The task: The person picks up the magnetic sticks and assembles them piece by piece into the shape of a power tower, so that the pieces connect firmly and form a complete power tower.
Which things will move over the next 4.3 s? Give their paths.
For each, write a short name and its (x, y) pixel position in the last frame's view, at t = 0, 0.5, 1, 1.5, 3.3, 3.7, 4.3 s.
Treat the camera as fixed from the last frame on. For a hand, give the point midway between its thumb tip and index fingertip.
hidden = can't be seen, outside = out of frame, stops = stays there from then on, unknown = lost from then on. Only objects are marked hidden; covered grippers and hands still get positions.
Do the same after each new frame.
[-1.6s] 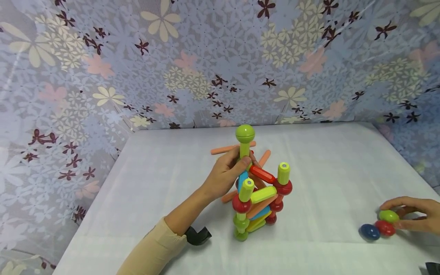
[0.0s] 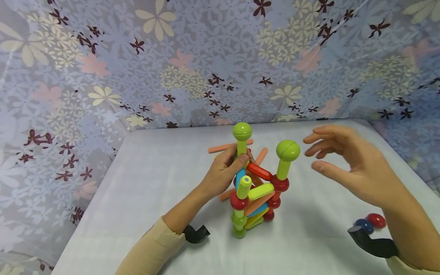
red magnetic ball: (376, 221) (375, 222) (364, 196) (261, 173) (243, 168) stops
long orange magnetic stick: (261, 157) (261, 157) (261, 157) (261, 157) (270, 162) (274, 162) (272, 144)
right hand: (317, 155) (375, 210) (361, 193) (276, 184) (275, 166) (277, 164) (275, 139)

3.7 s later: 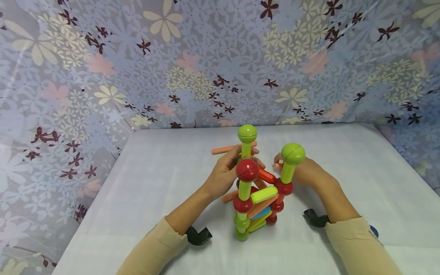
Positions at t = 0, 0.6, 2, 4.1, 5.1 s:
green magnetic ball: (247, 134) (247, 134) (242, 134) (237, 145) (237, 145)
green magnetic ball: (293, 154) (293, 154) (291, 151) (288, 136) (288, 136)
red magnetic ball: (247, 170) (247, 170) (245, 170) (273, 172) (273, 172)
long orange magnetic stick: (278, 165) (277, 146) (262, 159) (259, 156) (259, 156)
long orange magnetic stick: (232, 196) (232, 196) (232, 196) hidden (282, 174)
left hand: (258, 155) (258, 151) (254, 159) (253, 174) (261, 163)
right hand: (281, 167) (280, 142) (283, 180) unknown

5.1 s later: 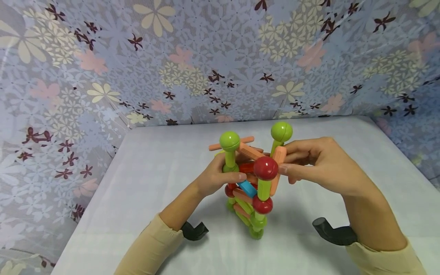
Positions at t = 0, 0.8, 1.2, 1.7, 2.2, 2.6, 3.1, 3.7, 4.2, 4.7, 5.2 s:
red magnetic ball: (265, 168) (265, 168) (265, 168) (265, 168) (265, 168) (265, 168) (265, 168) (265, 168) (265, 168) (265, 168) (281, 181)
long orange magnetic stick: (278, 170) (287, 188) (280, 243) (279, 248) (287, 240) (313, 214) (284, 166) (279, 168) stops
right hand: (283, 164) (282, 171) (292, 194) (282, 251) (286, 241) (301, 200) (288, 161) (293, 150) (289, 154) (288, 175) (279, 196)

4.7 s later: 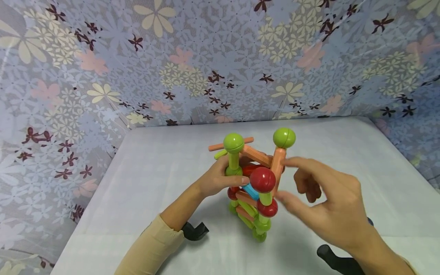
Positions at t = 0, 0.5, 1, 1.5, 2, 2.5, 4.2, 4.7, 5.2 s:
magnetic stick tower: (254, 189) (256, 190) (256, 190) (258, 185) (260, 181) (253, 176) (249, 178) stops
green magnetic ball: (234, 143) (234, 143) (233, 145) (234, 156) (239, 157) (275, 163) (279, 161) stops
green magnetic ball: (284, 137) (284, 137) (283, 137) (265, 129) (259, 125) (234, 135) (225, 148) stops
red magnetic ball: (263, 180) (280, 180) (283, 180) (298, 161) (298, 150) (276, 122) (253, 121) stops
long orange magnetic stick: (256, 155) (256, 155) (256, 156) (252, 157) (252, 155) (251, 163) (249, 170) stops
long orange magnetic stick: (276, 170) (276, 170) (277, 165) (274, 160) (272, 153) (256, 145) (243, 151) stops
left hand: (258, 165) (260, 162) (260, 167) (248, 174) (248, 145) (240, 146) (252, 149) stops
right hand: (287, 174) (279, 195) (278, 210) (288, 188) (291, 179) (281, 153) unknown

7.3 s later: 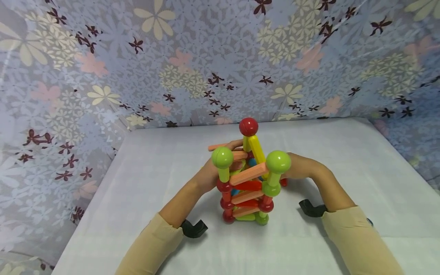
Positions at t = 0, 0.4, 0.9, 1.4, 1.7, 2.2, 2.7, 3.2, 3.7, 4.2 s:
green magnetic ball: (278, 162) (278, 162) (278, 162) (277, 158) (280, 149) (260, 123) (255, 124) stops
green magnetic ball: (222, 157) (222, 157) (222, 157) (222, 158) (229, 160) (286, 158) stops
red magnetic ball: (248, 127) (248, 127) (248, 127) (244, 127) (241, 124) (232, 153) (232, 157) stops
long orange magnetic stick: (248, 174) (248, 174) (248, 174) (248, 173) (254, 168) (267, 146) (263, 147) stops
long orange magnetic stick: (239, 155) (239, 155) (239, 155) (238, 155) (246, 162) (255, 170) stops
long yellow magnetic stick: (258, 153) (258, 153) (258, 153) (255, 152) (254, 148) (249, 152) stops
short green magnetic stick: hidden (276, 138) (264, 142) (259, 140) (258, 135) (246, 137) stops
short red magnetic stick: (284, 181) (284, 181) (284, 181) (284, 181) (284, 181) (284, 181) (281, 165) (279, 152) (276, 137) (271, 141)
left hand: (251, 151) (251, 151) (252, 150) (251, 151) (245, 151) (238, 153) (248, 146) (249, 148) stops

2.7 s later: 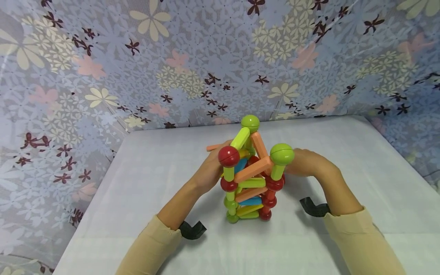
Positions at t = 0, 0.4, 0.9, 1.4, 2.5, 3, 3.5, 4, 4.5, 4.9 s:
magnetic stick tower: (251, 177) (251, 178) (251, 178) (251, 178) (233, 174) stops
green magnetic ball: (250, 123) (250, 123) (250, 123) (250, 123) (208, 139) stops
green magnetic ball: (282, 154) (282, 154) (282, 154) (282, 154) (250, 123) stops
red magnetic ball: (229, 157) (229, 157) (229, 157) (229, 157) (253, 159) stops
long orange magnetic stick: (259, 145) (259, 145) (259, 145) (259, 145) (235, 145) stops
long orange magnetic stick: (252, 170) (252, 170) (252, 170) (252, 170) (250, 143) (251, 142) (251, 142) (251, 142) hidden hidden
long yellow magnetic stick: (244, 154) (244, 154) (244, 154) (244, 154) (229, 164) stops
short green magnetic stick: (240, 138) (240, 138) (240, 138) (240, 138) (230, 148) stops
short red magnetic stick: (276, 161) (273, 149) (270, 136) (264, 140) (230, 131) stops
short green magnetic stick: hidden hidden hidden hidden hidden hidden hidden (268, 128) (251, 142) (250, 142)
left hand: (244, 145) (245, 147) (246, 150) (245, 149) (230, 147) stops
right hand: (281, 169) (281, 160) (288, 130) (282, 134) (257, 143) unknown

